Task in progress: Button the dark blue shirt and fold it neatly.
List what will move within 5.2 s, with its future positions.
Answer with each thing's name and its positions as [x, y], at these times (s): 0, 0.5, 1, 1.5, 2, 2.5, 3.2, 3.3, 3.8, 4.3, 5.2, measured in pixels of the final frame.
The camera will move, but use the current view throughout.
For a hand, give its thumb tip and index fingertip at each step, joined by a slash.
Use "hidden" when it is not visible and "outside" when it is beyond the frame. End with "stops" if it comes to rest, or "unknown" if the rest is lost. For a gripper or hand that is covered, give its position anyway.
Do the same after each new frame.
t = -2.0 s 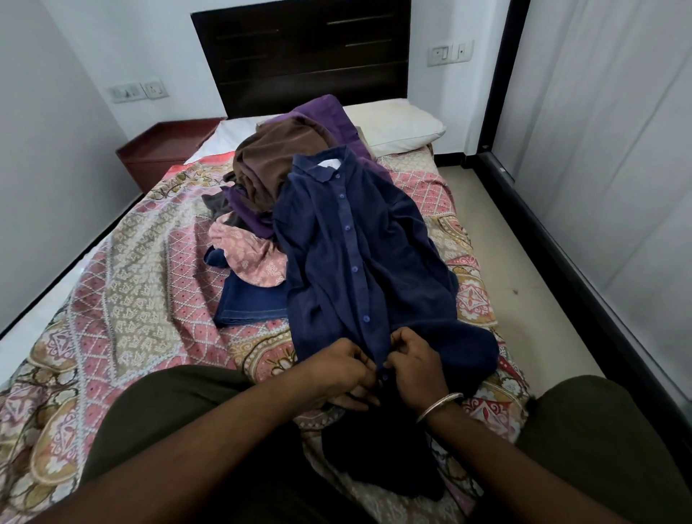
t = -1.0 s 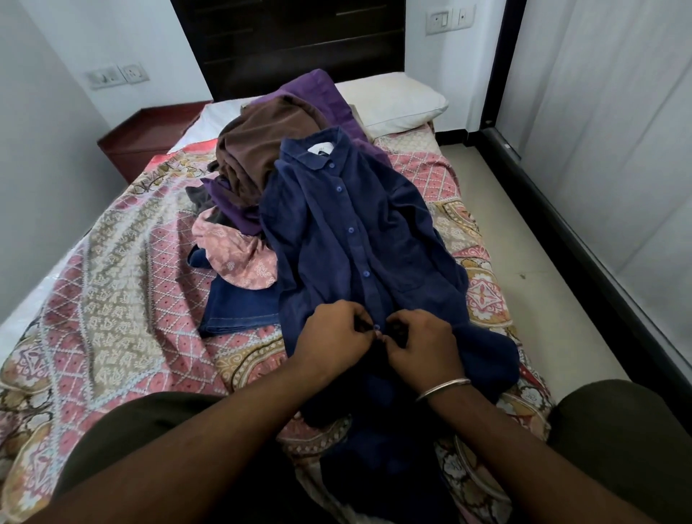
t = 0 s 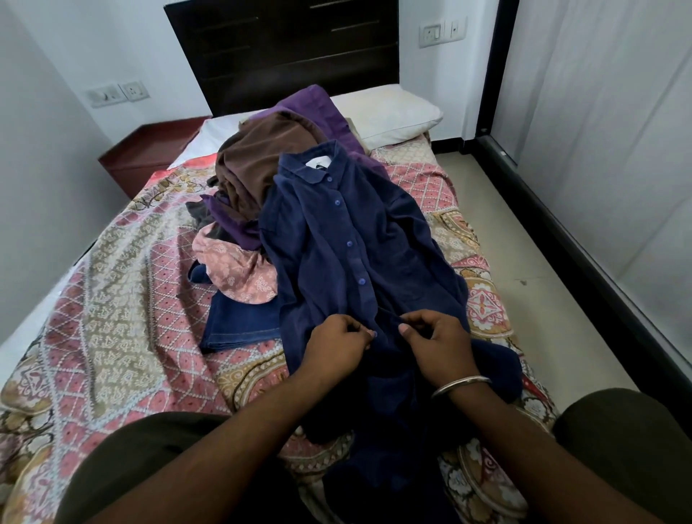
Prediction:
dark blue button-up shirt: [370, 297] [370, 299] [371, 298] [370, 300] [370, 300] [369, 301] [368, 304] [368, 305] [367, 310] [366, 312] [373, 309]
left hand: [372, 330]/[371, 342] [360, 335]/[354, 343] [372, 327]/[370, 337] [371, 327]/[371, 334] [363, 326]/[369, 340] [373, 331]/[371, 334] [377, 325]/[376, 333] [374, 330]/[373, 335] [366, 340]/[368, 344] [362, 342]/[370, 348] [361, 322]/[356, 322]
right hand: [400, 324]/[396, 322] [403, 309]/[407, 307] [385, 325]/[387, 309] [380, 330]/[385, 318] [380, 329]/[387, 323] [373, 347]/[385, 330] [373, 346]/[375, 333] [370, 349]/[376, 332] [368, 355]/[375, 343] [370, 356]/[376, 344] [380, 385]/[384, 366]

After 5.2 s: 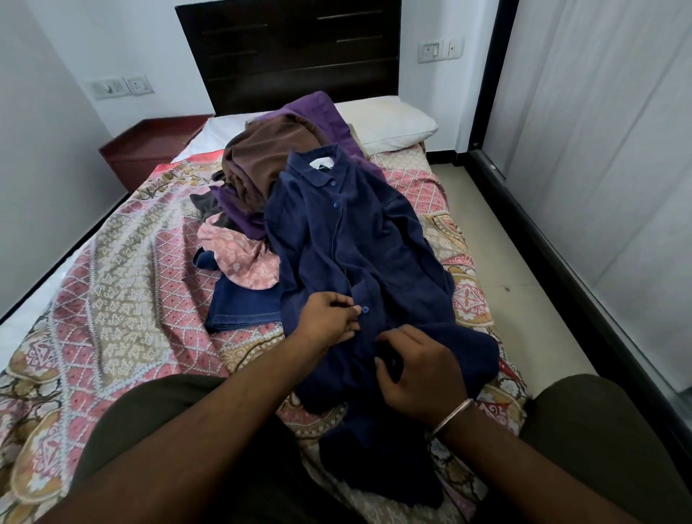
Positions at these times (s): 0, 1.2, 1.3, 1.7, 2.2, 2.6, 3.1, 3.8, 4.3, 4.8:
dark blue button-up shirt: [370, 294] [358, 308] [355, 309] [365, 297] [366, 298] [366, 297] [366, 294] [368, 291] [369, 289] [370, 280]
left hand: [358, 306]/[353, 306] [341, 325]/[342, 328] [338, 327]/[339, 326] [369, 305]/[362, 316] [373, 305]/[359, 324] [373, 307]/[361, 327] [371, 318]/[367, 320] [363, 294]/[360, 293] [355, 288]/[357, 292] [362, 293]/[364, 296]
right hand: [374, 359]/[377, 344] [363, 306]/[369, 307] [358, 300]/[358, 297] [379, 311]/[380, 309] [379, 321]/[377, 319] [379, 318]/[384, 315] [384, 302]/[389, 303] [377, 307]/[379, 311] [374, 299]/[377, 294] [368, 293]/[369, 286]

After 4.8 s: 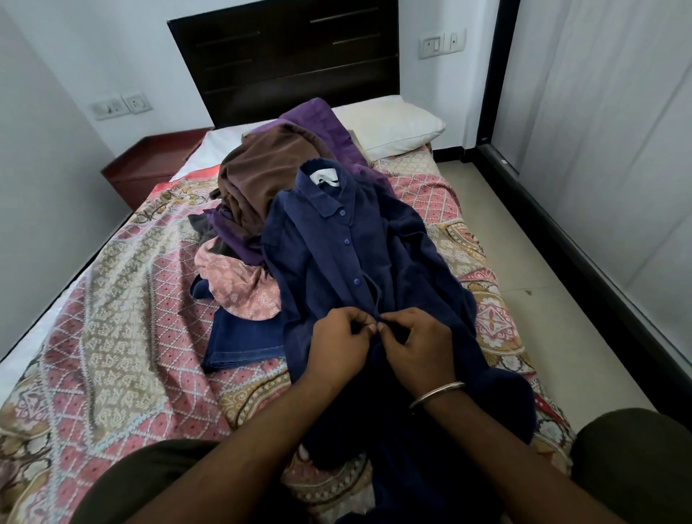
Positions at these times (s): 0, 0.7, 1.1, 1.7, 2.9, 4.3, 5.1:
dark blue button-up shirt: [381, 309] [379, 307] [380, 307] [378, 309] [378, 318] [381, 330] [381, 355]
left hand: [372, 324]/[376, 327] [369, 323]/[374, 325] [376, 326]/[372, 324] [365, 325]/[370, 324] [361, 335]/[368, 336] [369, 346]/[366, 349] [355, 390]/[346, 407]
right hand: [379, 325]/[380, 316] [375, 328]/[376, 312] [373, 335]/[373, 312] [370, 334]/[375, 317] [370, 338]/[374, 330] [356, 398]/[398, 343] [402, 476]/[382, 394]

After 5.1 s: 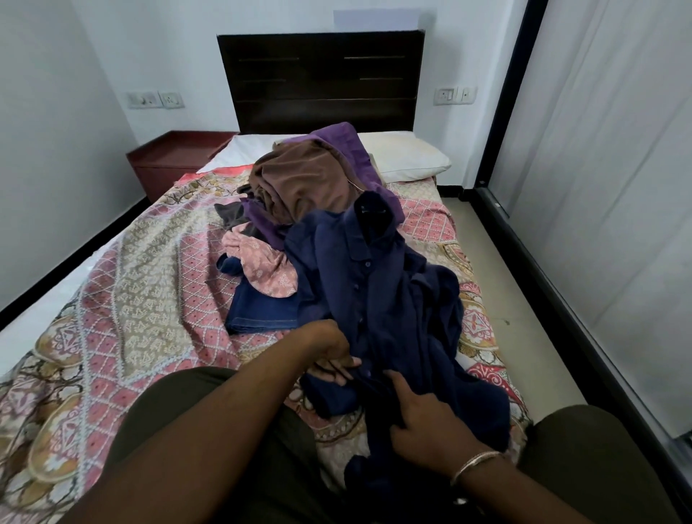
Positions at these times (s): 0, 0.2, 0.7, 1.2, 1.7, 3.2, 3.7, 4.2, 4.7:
dark blue button-up shirt: [384, 330] [382, 332] [371, 334] [369, 339] [375, 340] [371, 340] stops
left hand: [357, 358]/[350, 368] [365, 356]/[349, 349] [358, 331]/[355, 316] [360, 318]/[351, 316] [364, 317]/[361, 317] [371, 306]/[372, 311] [367, 312]/[365, 318] stops
right hand: [391, 424]/[381, 361] [374, 381]/[390, 371] [382, 324]/[382, 321] [375, 317]/[380, 315] [392, 308]/[395, 311] [380, 311]/[389, 287] [381, 315]/[386, 297] [377, 312]/[379, 300] [374, 317]/[379, 309]

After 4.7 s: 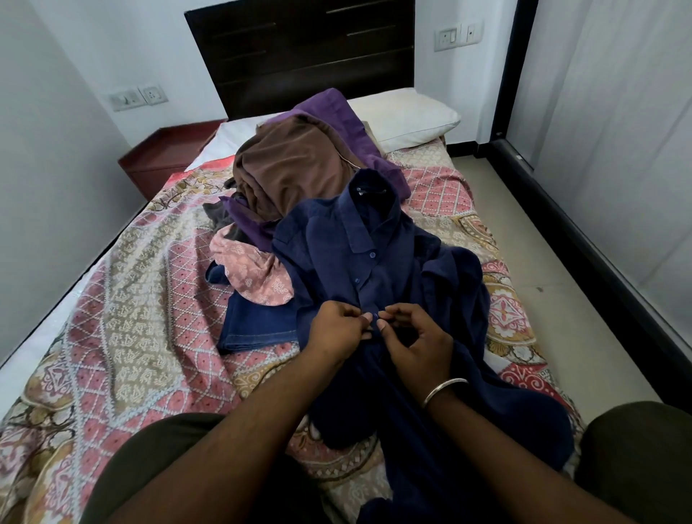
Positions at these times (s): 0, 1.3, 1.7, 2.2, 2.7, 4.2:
dark blue button-up shirt: [376, 352] [398, 336] [384, 358] [399, 347] [396, 346] [377, 351]
left hand: [368, 314]/[371, 324] [382, 378]/[381, 384] [362, 297]/[367, 299] [358, 333]/[361, 307] [366, 297]/[352, 317] [367, 307]/[364, 301]
right hand: [381, 322]/[386, 312] [393, 369]/[400, 361] [394, 330]/[402, 332] [385, 283]/[372, 266] [400, 260]/[400, 245] [377, 314]/[396, 320]

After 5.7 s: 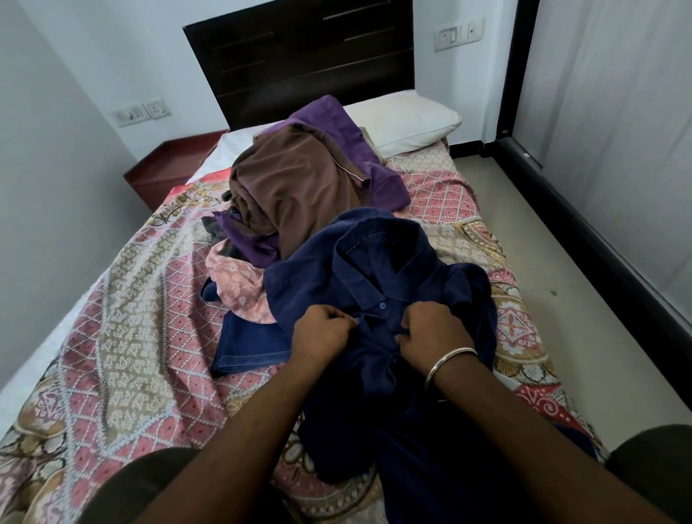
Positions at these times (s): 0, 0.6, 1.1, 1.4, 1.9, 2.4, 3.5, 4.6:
left hand: [355, 320]/[358, 327] [360, 321]/[361, 330] [369, 317]/[372, 323] [366, 320]/[369, 324] [374, 313]/[374, 329] [372, 319]/[372, 322] [378, 325]/[372, 328] [378, 327]/[376, 332]
right hand: [395, 329]/[407, 328] [396, 296]/[399, 299] [380, 315]/[378, 316] [375, 320]/[374, 317] [378, 320]/[374, 315] [371, 326]/[376, 318] [380, 338]/[377, 325] [386, 331]/[383, 333]

